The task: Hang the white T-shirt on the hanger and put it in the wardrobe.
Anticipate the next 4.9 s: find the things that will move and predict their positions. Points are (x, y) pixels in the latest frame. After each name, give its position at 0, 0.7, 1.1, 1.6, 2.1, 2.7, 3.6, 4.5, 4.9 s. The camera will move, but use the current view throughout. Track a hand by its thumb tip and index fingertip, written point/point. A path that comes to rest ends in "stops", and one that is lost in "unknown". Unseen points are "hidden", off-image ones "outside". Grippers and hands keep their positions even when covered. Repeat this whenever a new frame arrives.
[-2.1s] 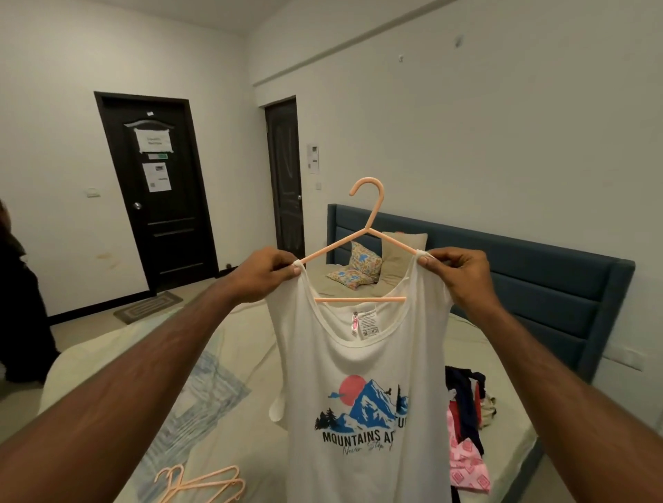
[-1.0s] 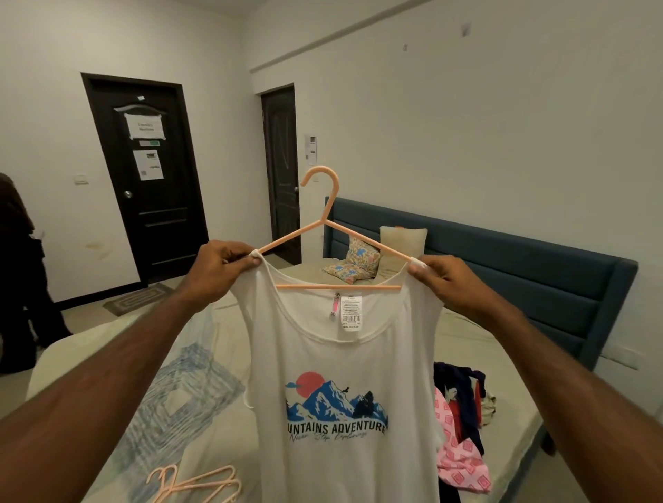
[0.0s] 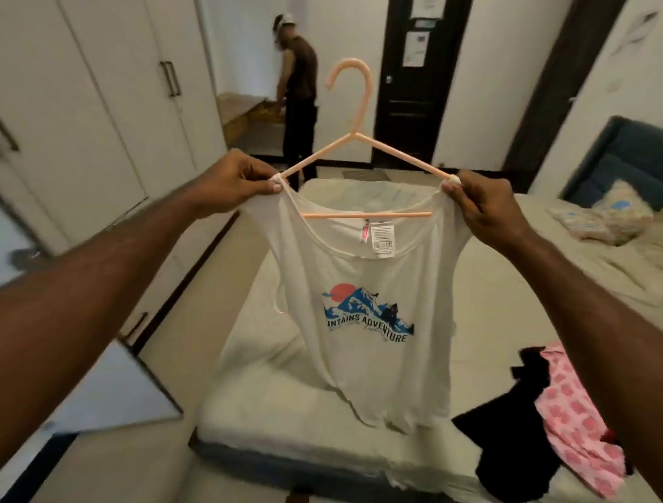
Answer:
white T-shirt with mountain print: (368, 311) (76, 437) outside outside outside outside outside outside outside
peach plastic hanger: (357, 156) outside outside hidden hidden hidden hidden hidden hidden
left hand: (277, 191)/(285, 186) outside outside unknown
right hand: (445, 184)/(445, 197) (5, 223)/(50, 239) outside outside unknown

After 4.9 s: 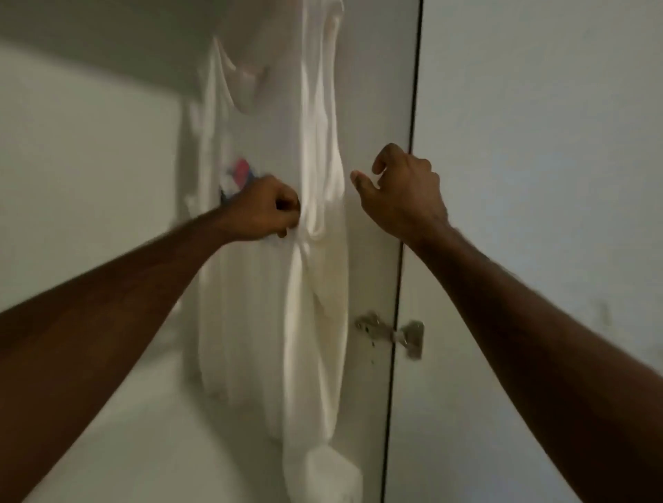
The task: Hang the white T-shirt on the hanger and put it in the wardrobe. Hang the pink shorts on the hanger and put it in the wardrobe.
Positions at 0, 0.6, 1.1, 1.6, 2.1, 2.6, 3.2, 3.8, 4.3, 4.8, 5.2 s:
left hand: (292, 221)/(293, 228) outside unknown
right hand: (353, 168)/(376, 167) outside unknown

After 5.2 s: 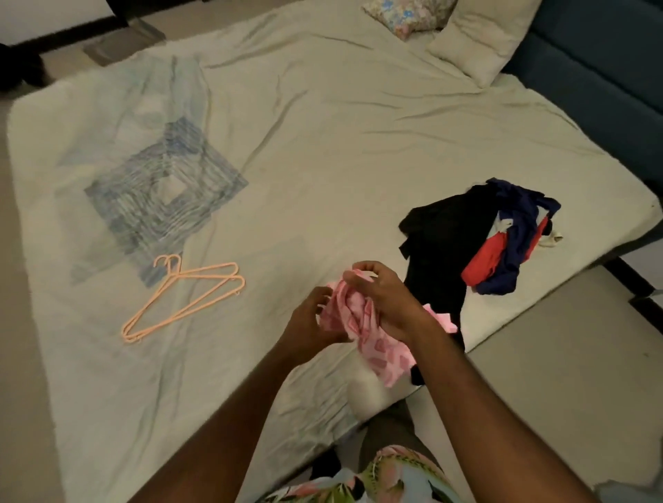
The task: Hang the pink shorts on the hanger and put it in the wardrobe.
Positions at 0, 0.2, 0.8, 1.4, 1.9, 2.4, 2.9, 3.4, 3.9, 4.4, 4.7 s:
pink patterned shorts: (368, 327) (353, 321) (376, 303) (368, 289) (272, 177) (206, 261) (213, 244) (220, 305) (200, 161) (224, 256) (217, 330)
left hand: (358, 337)/(341, 297) (335, 322)/(309, 288) (319, 265)/(320, 267) (321, 250)/(317, 250) outside (205, 131)/(213, 139) outside (15, 298)/(23, 297) (11, 97)/(26, 84) (26, 311)/(43, 291) (87, 420)/(107, 403)
right hand: (343, 278)/(349, 271) (333, 306)/(335, 271) (361, 230)/(366, 253) (358, 255)/(376, 255) (430, 119)/(422, 117) (207, 173)/(205, 160) (324, 216)/(321, 221) (347, 223)/(354, 233) (405, 81)/(390, 64) (362, 203)/(345, 196) (341, 300)/(329, 294)

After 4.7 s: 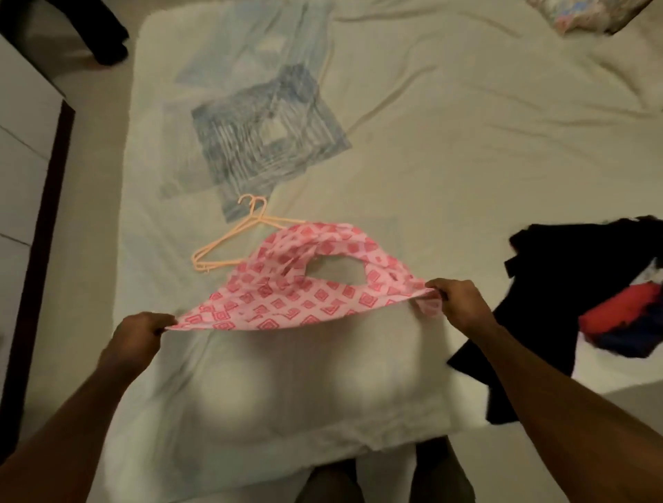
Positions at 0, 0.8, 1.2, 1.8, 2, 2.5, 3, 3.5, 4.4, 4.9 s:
pink patterned shorts: (295, 288) (298, 315) (308, 312) (316, 317) (314, 318) (311, 310) (302, 309) (302, 309) (302, 303) (312, 297)
left hand: (151, 335)/(172, 325) (257, 399)/(269, 384) (353, 362)/(353, 345) (375, 369)/(371, 333) (373, 371)/(371, 335) (321, 317)/(312, 304) (213, 283)/(212, 283) (223, 271)/(225, 281) (234, 262)/(226, 257) (313, 268)/(307, 243)
right hand: (441, 300)/(427, 289) (436, 382)/(429, 370) (449, 338)/(456, 337) (471, 320)/(477, 324) (468, 350)/(481, 344) (437, 299)/(435, 289) (382, 256)/(383, 249) (357, 244)/(365, 239) (354, 243)/(364, 243) (394, 236)/(399, 233)

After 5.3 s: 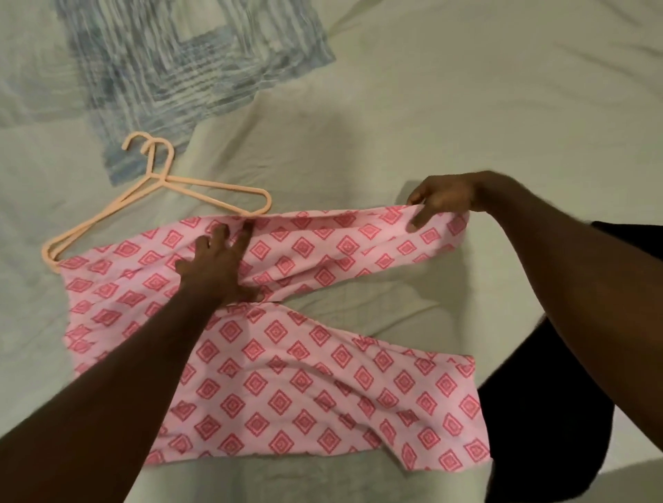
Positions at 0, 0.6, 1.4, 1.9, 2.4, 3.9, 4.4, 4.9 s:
pink patterned shorts: (259, 327) (269, 322) (277, 317) (272, 310) (274, 335) (284, 402) (287, 409) (253, 386)
left hand: (264, 295)/(249, 220) (274, 222)/(259, 201) (300, 197)/(290, 192) (281, 179)/(274, 180) (264, 245)/(258, 245) (223, 459)/(231, 449) (91, 428)/(70, 411) (88, 436)/(74, 443)
right hand: (413, 230)/(410, 226) (418, 213)/(431, 226) (430, 174)/(429, 170) (435, 146)/(432, 150) (461, 207)/(462, 209) (469, 493)/(472, 474) (202, 435)/(213, 418) (65, 379)/(75, 318)

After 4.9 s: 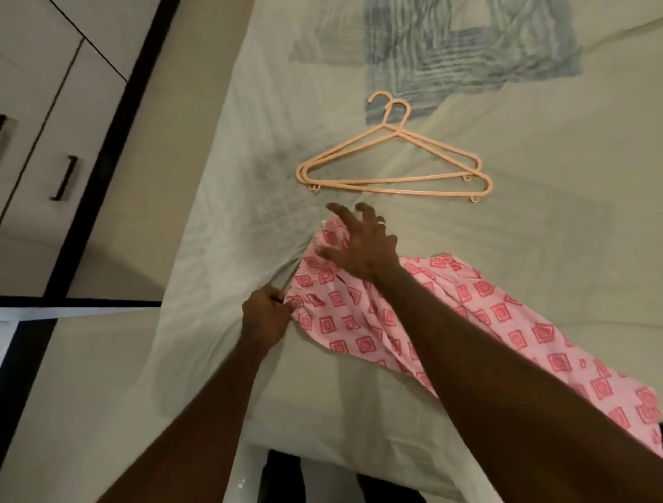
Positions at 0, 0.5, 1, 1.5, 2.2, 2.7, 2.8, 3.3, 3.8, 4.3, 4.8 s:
pink patterned shorts: (456, 316) (438, 329) (436, 346) (445, 344) (456, 346) (457, 346) (457, 347) (456, 350) (400, 339) (455, 355) (488, 370)
left hand: (293, 307)/(286, 306) (275, 313)/(267, 313) (271, 305)/(275, 306) (304, 251)/(309, 280) (308, 275)/(288, 285) (296, 269)/(285, 273) (295, 271)/(285, 276) (305, 280)/(296, 270) (249, 281)/(254, 253) (365, 325)/(360, 306) (462, 381)/(471, 311)
right hand: (316, 250)/(331, 209) (320, 252)/(329, 232) (285, 326)/(287, 319) (282, 320)/(279, 313) (360, 369)/(358, 351) (399, 372)/(400, 370) (405, 375)/(406, 374) (365, 356)/(378, 352) (280, 291)/(303, 283) (393, 324)/(398, 310) (558, 371)/(564, 364)

